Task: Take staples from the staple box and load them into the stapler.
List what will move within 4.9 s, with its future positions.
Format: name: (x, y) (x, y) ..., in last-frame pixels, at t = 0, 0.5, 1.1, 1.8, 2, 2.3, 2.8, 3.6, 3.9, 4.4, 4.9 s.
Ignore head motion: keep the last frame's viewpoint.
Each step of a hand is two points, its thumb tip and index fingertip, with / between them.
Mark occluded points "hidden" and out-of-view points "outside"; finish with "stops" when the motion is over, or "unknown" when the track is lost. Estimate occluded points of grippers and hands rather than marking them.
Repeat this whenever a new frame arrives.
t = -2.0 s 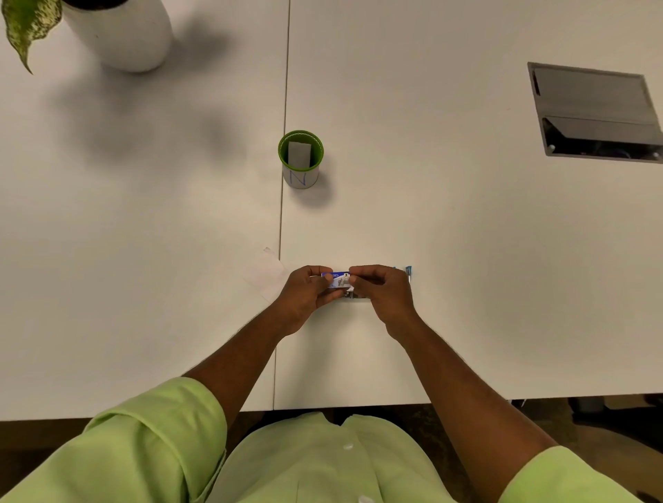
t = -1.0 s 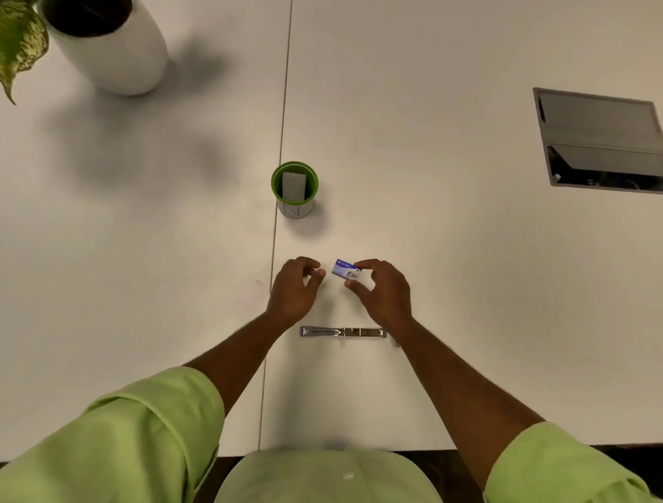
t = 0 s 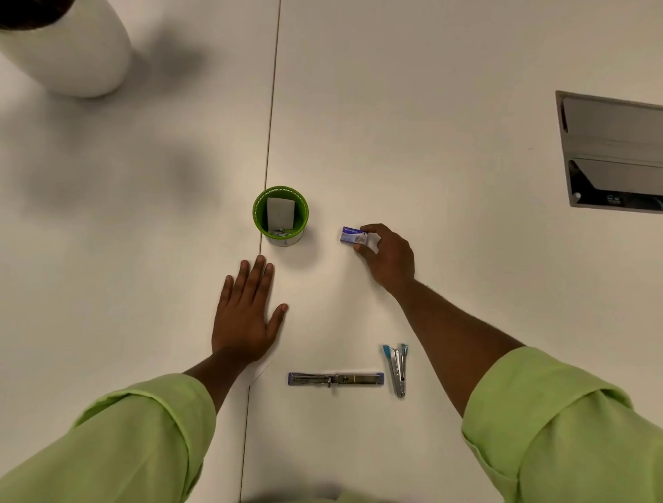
metal stapler with dark blue tips: (336, 380) (336, 380) (336, 380) (326, 379) (327, 384) (332, 380) (333, 379) (322, 367) (328, 373) (328, 367) (327, 365)
left hand: (282, 305)/(267, 267) (280, 304)/(266, 267) (279, 312)/(265, 275) (294, 402)/(298, 376) (293, 393)/(297, 383) (297, 383)/(288, 362) (316, 375)/(325, 360) (321, 375)/(329, 364) (318, 376)/(328, 363) (323, 375)/(332, 363) (323, 372)/(332, 360)
right hand: (358, 244)/(363, 231) (369, 247)/(381, 233) (365, 356)/(351, 347) (332, 395)/(335, 375) (335, 393)/(336, 382) (340, 397)/(343, 387) (334, 399)/(344, 391) (335, 387)/(331, 370) (332, 390)/(342, 369) (335, 386)/(343, 362) (337, 383)/(340, 373)

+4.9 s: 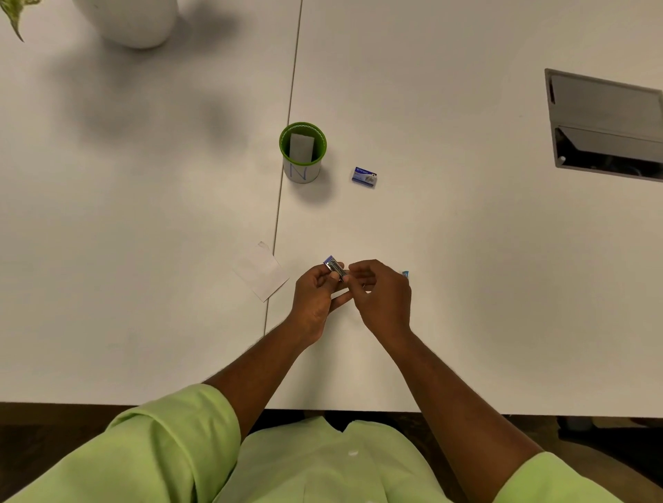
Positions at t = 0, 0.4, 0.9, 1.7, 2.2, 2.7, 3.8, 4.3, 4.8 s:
metal stapler with dark blue tips: (339, 271) (343, 275) (353, 300) (356, 312) (355, 304) (345, 273) (355, 303) (359, 313) (360, 313)
left hand: (336, 275)/(343, 268) (335, 277)/(343, 268) (335, 281)/(343, 274) (346, 288)/(348, 282) (341, 280)/(347, 275) (341, 276)/(349, 268) (347, 288)/(350, 281) (347, 294)/(352, 287) (348, 292)/(354, 287)
right hand: (348, 278)/(351, 270) (353, 282)/(350, 278) (360, 274)/(347, 271) (357, 299)/(350, 290) (357, 288)/(357, 275) (355, 282)/(354, 279) (359, 298)/(343, 288) (361, 306)/(357, 293) (367, 297)/(363, 292)

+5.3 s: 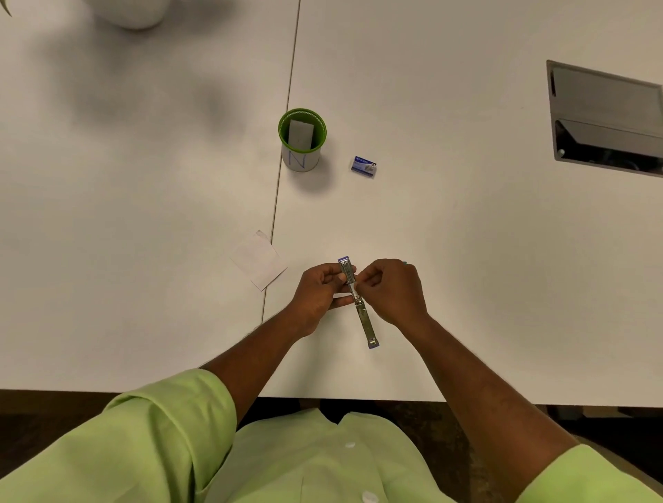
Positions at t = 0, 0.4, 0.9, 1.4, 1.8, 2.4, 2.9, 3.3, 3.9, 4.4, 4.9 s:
metal stapler with dark blue tips: (358, 301) (358, 302) (354, 293) (350, 284) (355, 286) (345, 266) (361, 303) (355, 305) (348, 284) (346, 280) (354, 310)
left hand: (343, 277)/(353, 272) (343, 277)/(352, 272) (342, 290)/(340, 268) (345, 277)/(344, 258) (348, 272)/(346, 253) (347, 274)/(349, 251) (347, 284)/(354, 260) (340, 280)/(344, 261) (341, 275)/(342, 256) (344, 275)/(351, 258) (339, 275)/(346, 264)
right hand: (358, 286)/(359, 284) (366, 280)/(361, 281) (355, 301)/(357, 291) (358, 287)/(361, 289) (359, 281)/(363, 287) (345, 267)/(351, 261) (357, 276)/(357, 280) (358, 288)/(356, 294) (355, 291)/(359, 290) (348, 262)/(352, 269) (351, 282)/(355, 285)

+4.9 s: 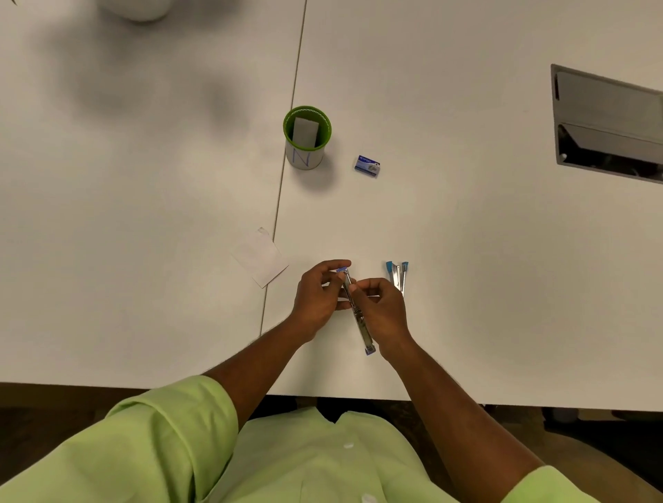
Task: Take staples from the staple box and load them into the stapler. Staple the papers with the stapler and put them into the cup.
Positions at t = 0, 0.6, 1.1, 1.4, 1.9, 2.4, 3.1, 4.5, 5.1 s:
metal stapler with dark blue tips: (355, 309) (356, 315) (347, 289) (345, 292) (345, 288) (344, 268) (347, 274) (357, 279) (364, 291)
small white papers: (260, 258) (260, 258) (260, 258) (260, 258) (260, 258) (260, 258) (260, 258) (262, 257) (282, 266)
left hand: (341, 274)/(348, 263) (342, 279)/(352, 270) (328, 266)/(337, 257) (332, 274)/(337, 260) (337, 282)/(342, 267) (352, 290)/(346, 265) (350, 290)/(345, 272) (263, 282)/(237, 247) (270, 274)/(265, 249)
right hand: (353, 282)/(357, 285) (358, 302)/(356, 291) (353, 296)/(355, 301) (358, 293)/(354, 288) (354, 275)/(355, 274) (342, 279)/(355, 254) (340, 282)/(345, 261) (343, 282)/(367, 270) (296, 278)/(309, 256)

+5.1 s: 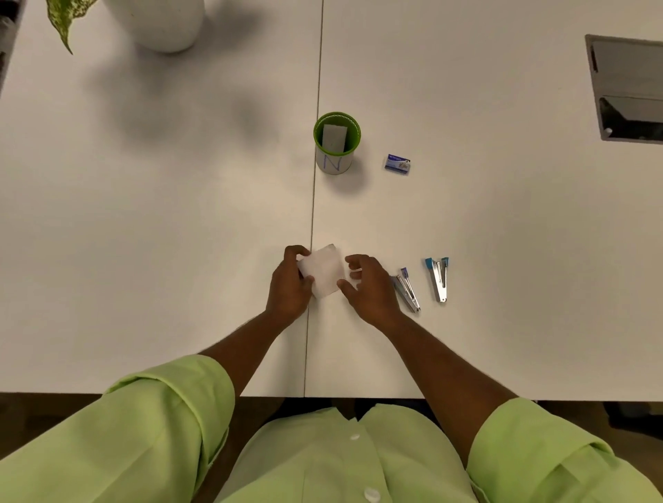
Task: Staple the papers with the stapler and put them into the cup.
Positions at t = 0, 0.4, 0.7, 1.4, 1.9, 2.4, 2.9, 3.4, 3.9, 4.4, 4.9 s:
small white papers: (323, 271) (369, 266) (388, 269) (382, 275) (377, 273) (376, 276) (374, 279) (373, 270) (373, 269) (366, 273) (363, 274)
left hand: (311, 280)/(305, 255) (348, 260)/(342, 242) (375, 270)/(376, 252) (366, 268)/(372, 266) (358, 265)/(360, 272) (357, 262)/(361, 272) (355, 263)/(360, 270) (354, 252)/(353, 258) (356, 270)/(359, 269) (358, 274)/(351, 269) (352, 271)/(347, 265)
right hand: (337, 282)/(347, 259) (372, 274)/(382, 242) (390, 275)/(392, 251) (384, 269)/(391, 272) (381, 267)/(388, 272) (378, 268)/(381, 263) (376, 269)/(374, 267) (383, 266)/(392, 277) (381, 274)/(387, 282) (402, 273)/(415, 271) (393, 284)/(401, 269)

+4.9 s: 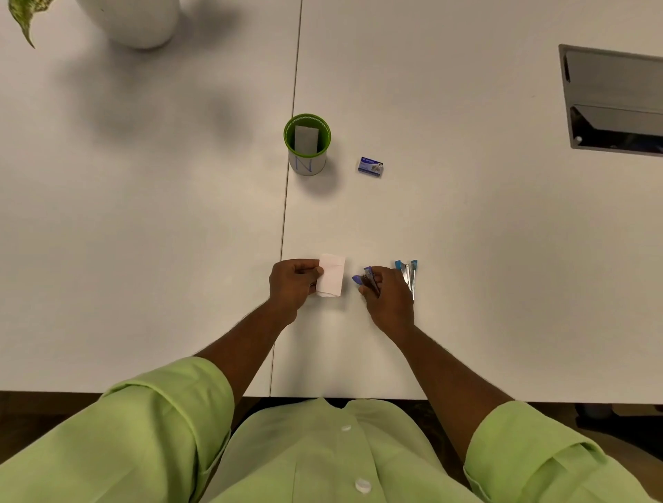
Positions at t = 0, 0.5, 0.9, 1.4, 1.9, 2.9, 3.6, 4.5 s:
metal stapler with dark blue tips: (369, 283) (348, 277) (343, 279) (347, 276) (344, 276) (371, 281) hidden (374, 283)
small white papers: (330, 275) (337, 273) (342, 275) (347, 276) (344, 276) (333, 272) (340, 269) (353, 235)
left hand: (320, 272)/(317, 266) (327, 269)/(325, 262) (334, 272)/(333, 265) (338, 271)/(339, 266) (337, 270)/(336, 265) (328, 273)/(325, 264) (330, 273)/(336, 258) (337, 232)/(334, 225)
right hand: (362, 286)/(371, 271) (348, 276)/(346, 271) (340, 277)/(341, 273) (344, 275)/(346, 271) (341, 277)/(344, 274) (363, 283)/(376, 271) (349, 269)/(351, 263) (361, 232)/(371, 215)

